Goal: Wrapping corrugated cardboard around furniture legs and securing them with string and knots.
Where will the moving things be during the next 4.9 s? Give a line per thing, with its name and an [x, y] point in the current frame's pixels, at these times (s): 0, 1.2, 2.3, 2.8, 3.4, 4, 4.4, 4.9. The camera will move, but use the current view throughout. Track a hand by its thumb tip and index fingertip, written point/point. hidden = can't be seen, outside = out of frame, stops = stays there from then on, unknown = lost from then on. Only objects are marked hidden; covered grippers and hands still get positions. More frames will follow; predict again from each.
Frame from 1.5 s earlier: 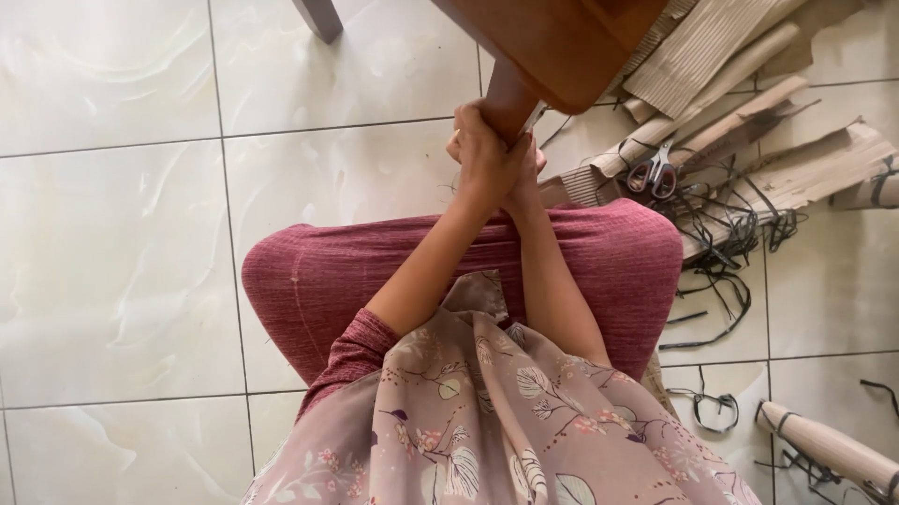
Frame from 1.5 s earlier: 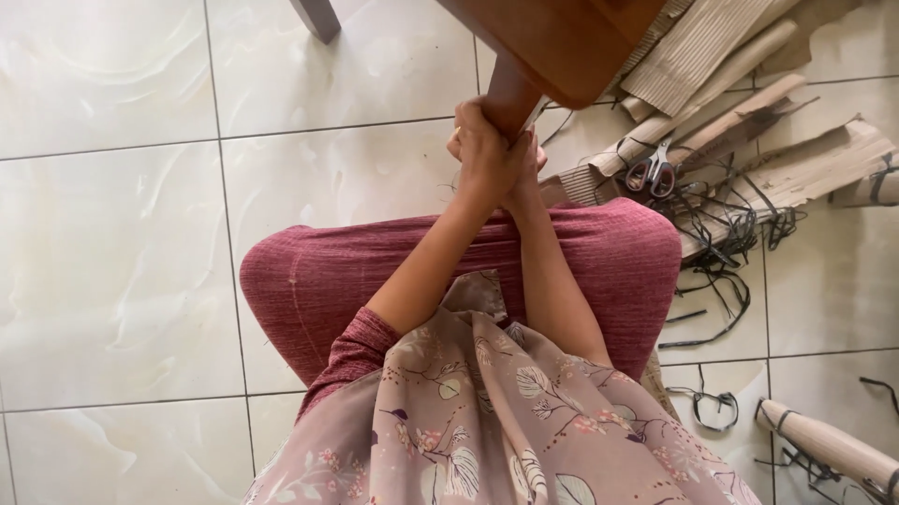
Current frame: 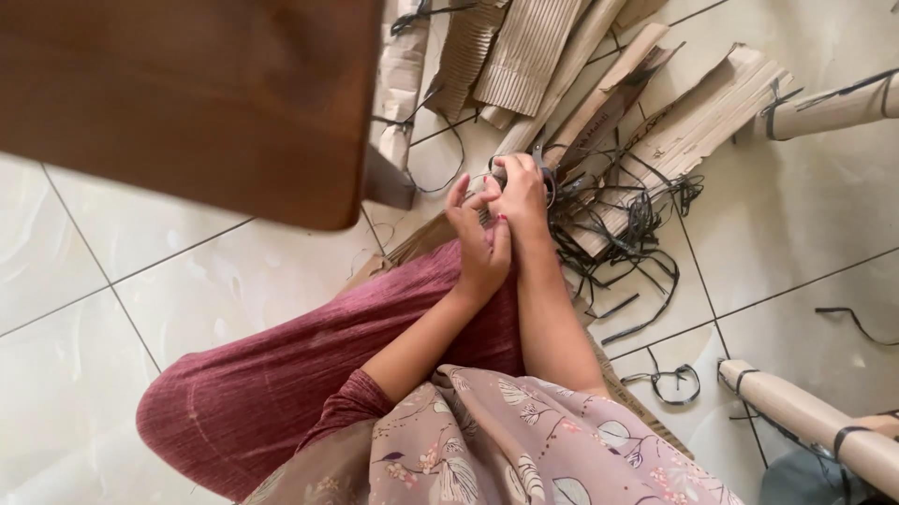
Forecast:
corrugated cardboard sheet: [531, 50] [539, 73] [395, 180] [394, 173] [363, 179] [353, 185] [348, 207] [348, 207]
left hand: [504, 217]/[496, 200] [505, 193]/[483, 153] [364, 233]/[345, 215] [383, 210]/[366, 191] [400, 264]/[362, 230] [399, 232]/[348, 192] [413, 254]/[349, 223] [459, 248]/[462, 243]
right hand: [485, 181]/[495, 163] [522, 220]/[542, 187] [407, 203]/[413, 191] [409, 194]/[420, 190] [400, 202]/[412, 198] [396, 206]/[421, 182] [429, 214]/[478, 173] [448, 322]/[450, 301]

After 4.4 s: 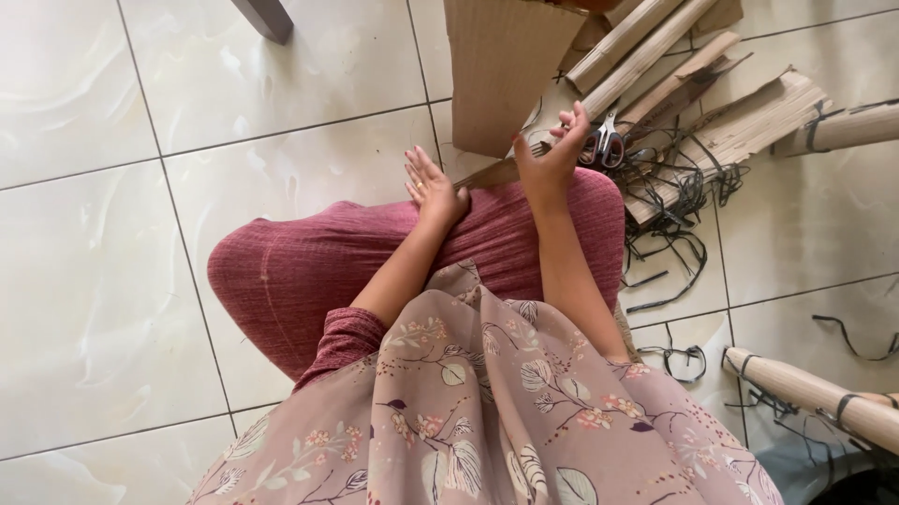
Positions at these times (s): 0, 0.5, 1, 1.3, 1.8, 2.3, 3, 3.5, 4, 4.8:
black-handled scissors: [605, 137] [605, 137] [605, 137] [605, 137] [608, 135] [630, 142] [641, 226] [651, 180] [653, 185] [646, 146]
piece of black string: hidden hidden hidden hidden hidden [589, 112] [625, 118] [603, 118] [621, 116] [585, 153]
left hand: [465, 197]/[417, 149] [508, 201]/[506, 202] [550, 241]/[541, 242] [544, 211]/[551, 204] [556, 139]/[564, 120] [571, 129]/[584, 112] [597, 122]/[633, 82] [587, 142]/[618, 102] [595, 105]/[615, 100] [564, 132]/[588, 159]
right hand: [517, 139]/[577, 105] [515, 242]/[526, 218] [547, 253]/[546, 238] [564, 192]/[568, 188] [584, 158]/[601, 160] [609, 174]/[603, 184] [648, 289]/[576, 277] [637, 209]/[598, 225] [673, 232]/[593, 235] [571, 194]/[573, 189]

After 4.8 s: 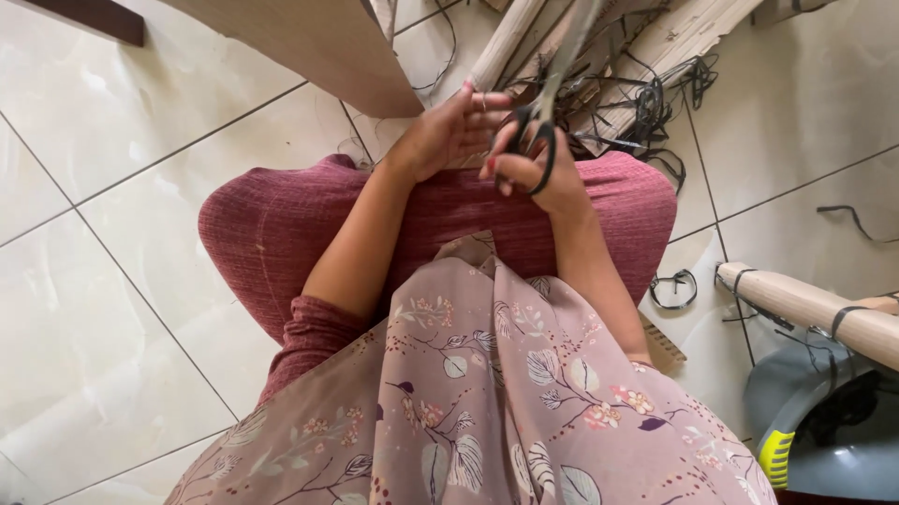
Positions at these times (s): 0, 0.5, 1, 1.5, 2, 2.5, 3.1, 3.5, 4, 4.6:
black-handled scissors: [548, 95] [607, 94] [625, 92] [655, 102] [605, 95] [594, 101] [581, 108] [550, 146] [545, 145] [547, 129]
piece of black string: [503, 101] [462, 28] [495, 5] [476, 57] [457, 107] [468, 70] [510, 21] [465, 107] [497, 31] [491, 49]
left hand: [469, 83]/[511, 105] [454, 38]/[474, 30] [483, 14]/[505, 15] [477, 4]/outside [472, 4]/[484, 13] [464, 19]/[477, 31] [488, 9]/[495, 20] [485, 22]/outside [478, 46]/outside [501, 58]/outside
right hand: [489, 162]/[489, 155] [551, 139]/[551, 135] [551, 125]/[553, 127] [580, 126]/[577, 135] [592, 159]/[558, 161] [579, 166]/[551, 166] [564, 175]/[545, 174] [594, 235]/[532, 220] [589, 225]/[540, 221] [585, 190]/[536, 200]

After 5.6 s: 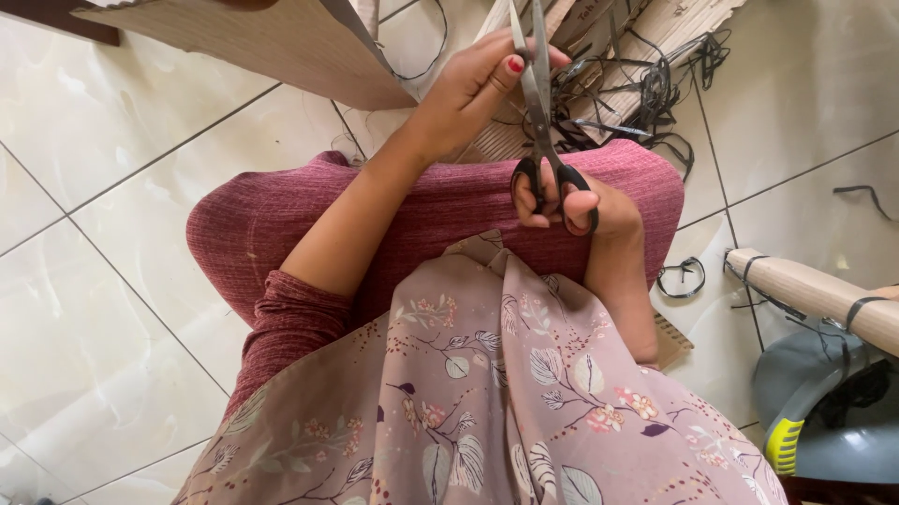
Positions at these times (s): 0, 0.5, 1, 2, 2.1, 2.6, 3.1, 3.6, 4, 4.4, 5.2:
black-handled scissors: [542, 137] [552, 123] [591, 82] hidden hidden hidden [584, 59] [584, 59] [584, 59] [584, 59] hidden
piece of black string: [525, 53] [535, 74] [527, 67] [515, 54] [509, 33] outside [450, 102] [465, 129] [494, 107] [517, 95] [479, 8]
left hand: [520, 58]/[561, 61] [529, 78]/[531, 116] [518, 57]/[516, 103] [417, 171]/[425, 130] [393, 168]/[399, 156] [351, 127]/[360, 128] [474, 113]/[485, 115] [447, 100]/[469, 118] [442, 92]/[459, 119] [429, 90]/[448, 117] [319, 138]/[327, 139]
right hand: [594, 202]/[534, 208] [622, 170]/[545, 199] [560, 85]/[553, 124] [546, 66]/[534, 75] [545, 52]/[533, 60] [513, 22]/[500, 21] [459, 149]/[462, 141] [483, 165]/[487, 171] [570, 107]/[561, 125] [631, 78]/[615, 100] outside

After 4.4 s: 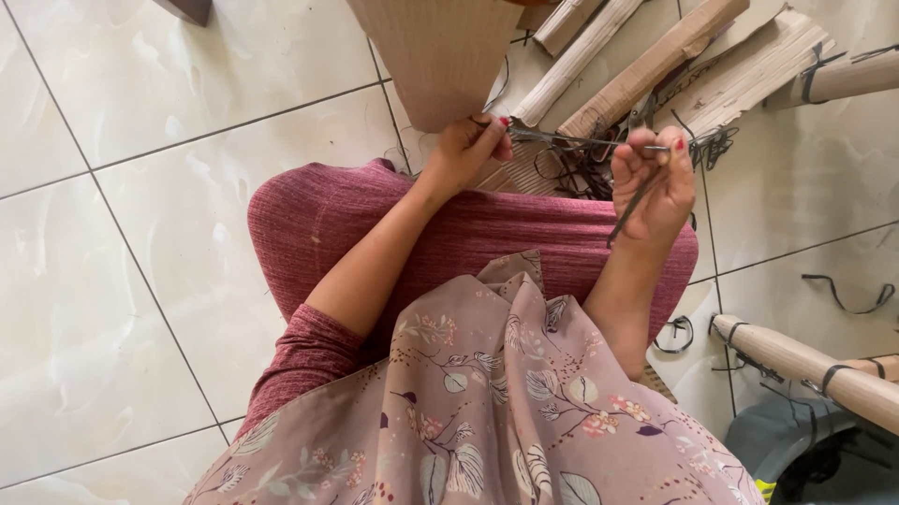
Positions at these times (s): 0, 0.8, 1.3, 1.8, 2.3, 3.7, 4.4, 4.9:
piece of black string: [583, 142] [562, 67] [552, 68] [547, 72] [541, 77] [414, 74] [528, 98] [391, 52]
left hand: [510, 123]/[518, 149] [400, 144]/[399, 148] [375, 87]/[373, 79] [375, 89]/[365, 59] [376, 76]/[381, 56] [352, 15]/[358, 14] [417, 60]/[421, 57] [376, 44]/[377, 24]
right hand: [679, 146]/[663, 161] [563, 40]/[573, 39] [540, 66]/[550, 77] [538, 42]/[546, 46] [538, 74]/[529, 78] [590, 15]/[581, 6] [529, 81]/[522, 84] [521, 63]/[524, 68]

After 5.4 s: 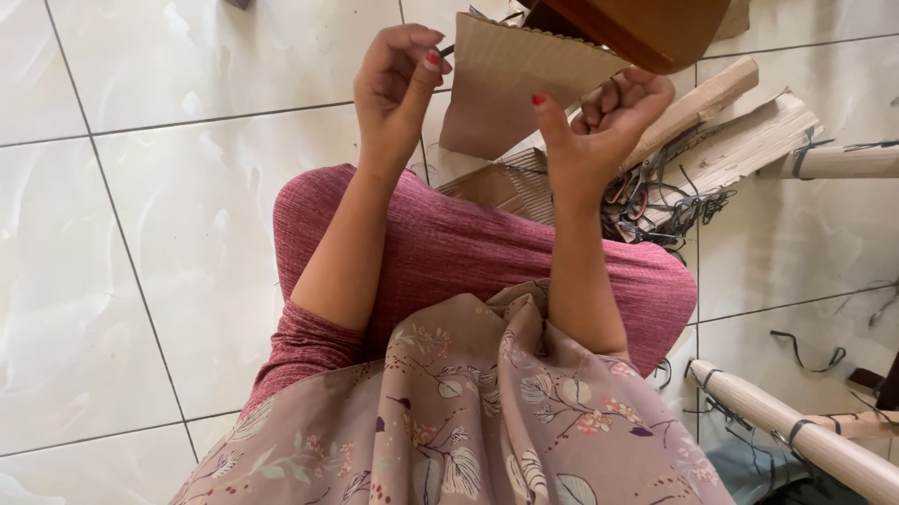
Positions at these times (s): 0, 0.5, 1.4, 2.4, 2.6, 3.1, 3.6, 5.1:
corrugated cardboard sheet: [513, 81] [530, 66] [540, 58] [546, 63] [547, 60] [535, 60] [544, 51] [552, 47]
piece of black string: [447, 53] [583, 116] [491, 42] [496, 57] [501, 77] [509, 54] [568, 110] [529, 113]
left hand: [433, 55]/[437, 41] [463, 61]/[470, 45] [499, 70]/[487, 24] [495, 123]/[500, 38] [488, 117]/[505, 42] [513, 135]/[526, 119] [543, 86]/[534, 78] [551, 97]/[569, 100]
right hand: [544, 91]/[623, 82] [539, 76]/[588, 113] [530, 82]/[582, 87] [546, 87]/[593, 77] [536, 85]/[517, 87] [522, 92]/[522, 92] [544, 100]/[548, 105] [561, 112]/[573, 111]

